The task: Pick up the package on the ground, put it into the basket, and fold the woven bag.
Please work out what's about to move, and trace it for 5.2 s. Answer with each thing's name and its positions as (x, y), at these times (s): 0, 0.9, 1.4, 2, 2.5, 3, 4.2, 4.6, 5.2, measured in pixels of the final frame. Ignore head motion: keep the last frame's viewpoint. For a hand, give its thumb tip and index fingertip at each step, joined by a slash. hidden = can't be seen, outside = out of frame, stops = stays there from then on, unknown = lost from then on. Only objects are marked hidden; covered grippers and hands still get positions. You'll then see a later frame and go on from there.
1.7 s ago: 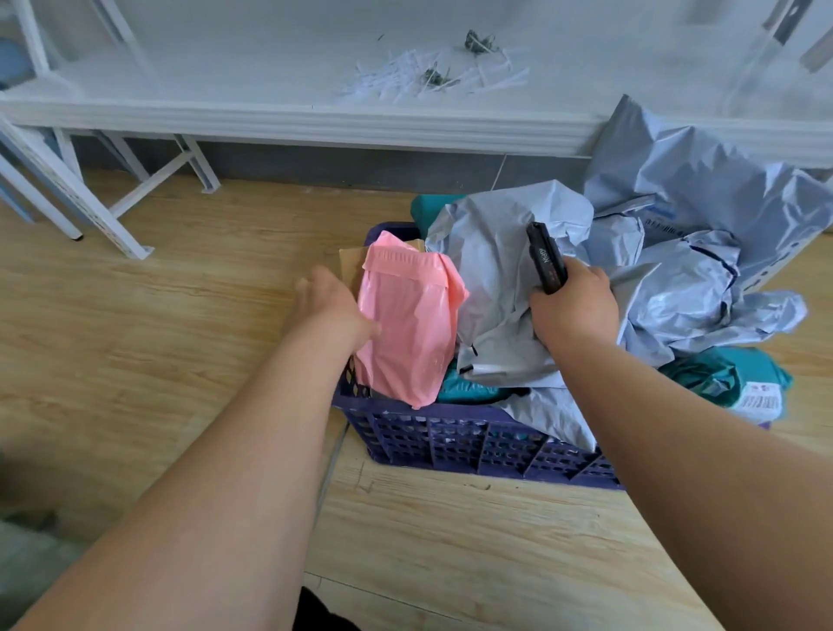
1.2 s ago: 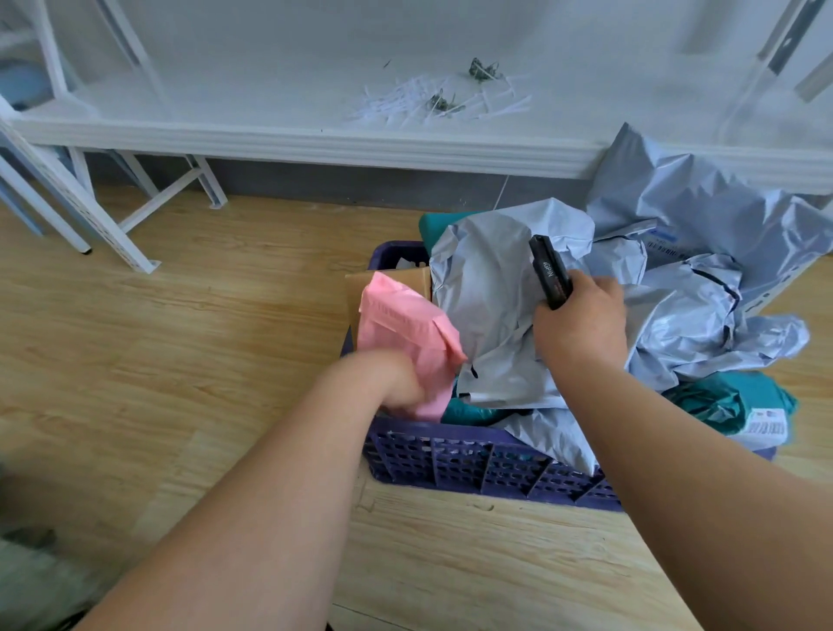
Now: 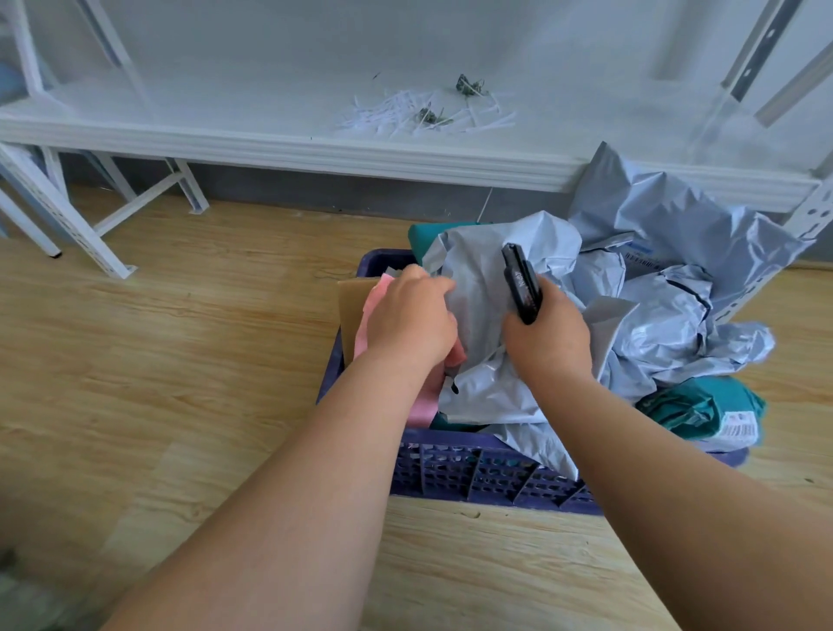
pink plastic mailer package: (397, 349) (368, 337) stops
green woven bag: (33, 606) (33, 606) outside (116, 397) (206, 241) hidden hidden hidden hidden
black utility knife: (525, 288) (233, 428) (209, 459) (275, 367) (409, 290) outside hidden hidden hidden
left hand: (435, 300)/(452, 279) (91, 459)/(88, 447) (74, 562)/(50, 587) (219, 382)/(216, 393) (246, 401)/(218, 398) (34, 270)/(40, 295) unknown
right hand: (520, 307)/(512, 293) (196, 414)/(199, 403) (172, 457)/(181, 440) (259, 368)/(262, 339) (384, 284)/(397, 283) outside unknown

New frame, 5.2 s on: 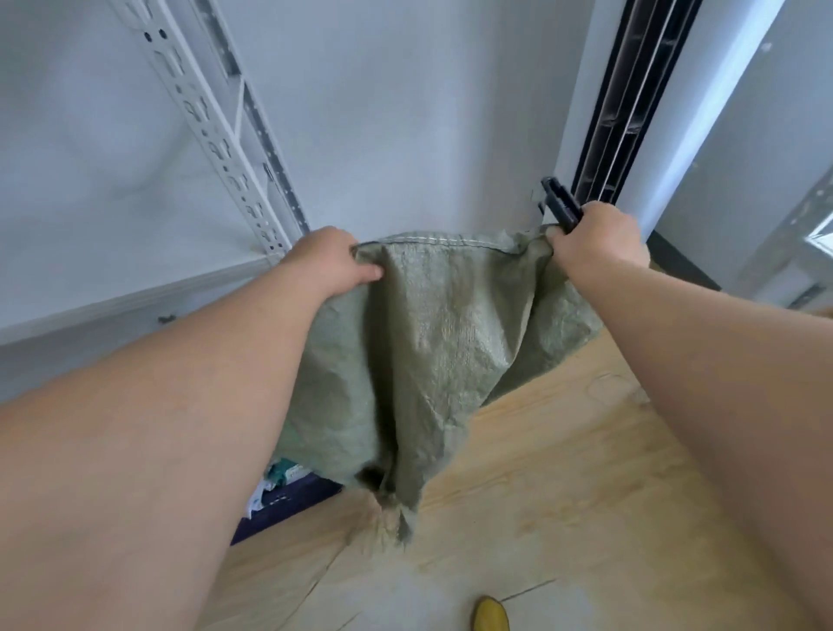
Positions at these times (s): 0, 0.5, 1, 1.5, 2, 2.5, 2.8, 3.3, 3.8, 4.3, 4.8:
green woven bag: (423, 351) (428, 354) (359, 444) (326, 456) (309, 448) (336, 437) (336, 444) (336, 427) (359, 415) (354, 434) (482, 386)
black utility knife: (566, 211) (579, 228) (405, 302) (335, 308) (391, 313) (331, 339) (348, 332) (363, 306) (447, 293) (384, 325) (463, 261)
left hand: (384, 269)/(356, 262) (347, 248)/(350, 241) (296, 345)/(331, 351) (289, 364)/(287, 372) (276, 379)/(277, 365) (310, 364)/(301, 360) (314, 412)/(311, 362) (309, 367)/(306, 344) (292, 402)/(280, 381) (330, 323)/(314, 296) (417, 360)/(421, 372)
right hand: (560, 224)/(578, 226) (577, 257)/(588, 250) (392, 310)/(378, 306) (334, 329)/(320, 326) (371, 342)/(382, 327) (310, 366)/(315, 327) (351, 355)/(339, 342) (363, 321)/(357, 311) (439, 327)/(452, 305) (376, 345)/(378, 331) (476, 289)/(462, 235)

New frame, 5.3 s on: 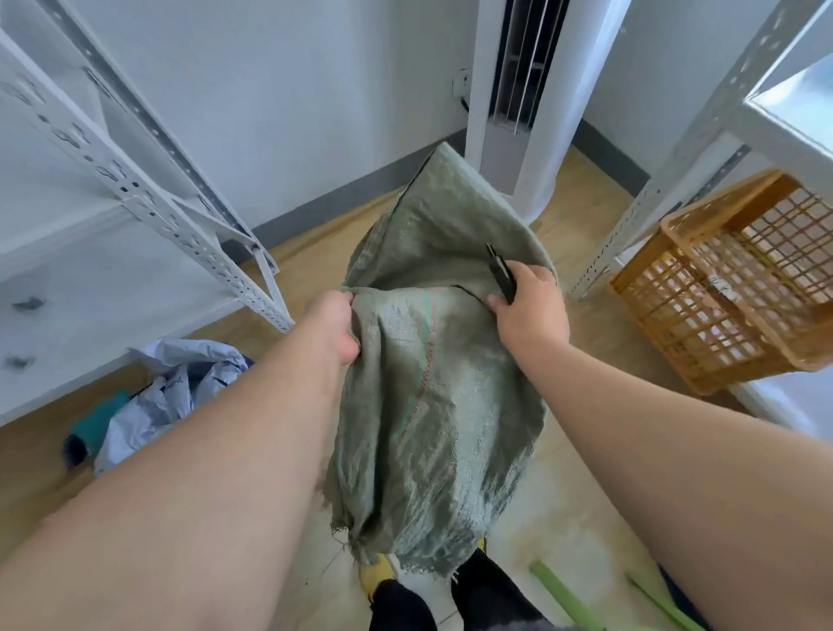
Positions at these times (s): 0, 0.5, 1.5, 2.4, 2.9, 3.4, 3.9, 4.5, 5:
green woven bag: (436, 371) (408, 380) (379, 389) (356, 372) (364, 341) (354, 269) (343, 207) (321, 188) (334, 261)
black utility knife: (504, 278) (527, 372) (503, 290) (502, 273) (485, 207) (426, 136) (418, 136) (379, 161) (385, 272)
left hand: (356, 301)/(372, 297) (322, 298)/(344, 284) (228, 287)/(224, 296) (185, 327)/(177, 289) (207, 300)/(195, 268) (224, 213)/(210, 209) (254, 183)/(255, 178) (268, 210)/(264, 200) (314, 315)/(305, 309)
right hand: (493, 291)/(501, 262) (489, 340)/(501, 351) (461, 245)/(481, 269) (473, 251)/(489, 251) (449, 232)/(467, 194) (425, 150)/(429, 148) (405, 141)/(404, 134) (379, 171)/(369, 162) (393, 275)/(384, 272)

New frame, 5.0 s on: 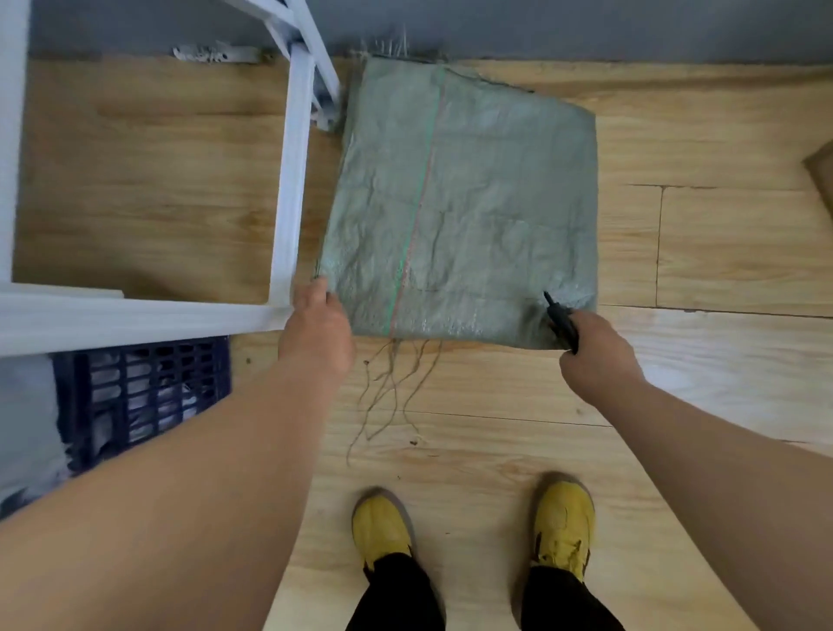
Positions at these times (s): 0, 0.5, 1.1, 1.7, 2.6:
green woven bag: (462, 208) (424, 221) (408, 237) stops
black utility knife: (564, 325) (505, 337) (519, 522) hidden hidden
left hand: (336, 335)/(328, 298) (340, 368)/(330, 337) (319, 619)/(347, 537) unknown
right hand: (579, 357)/(559, 317) (521, 356)/(507, 343) (485, 537)/(514, 548) unknown

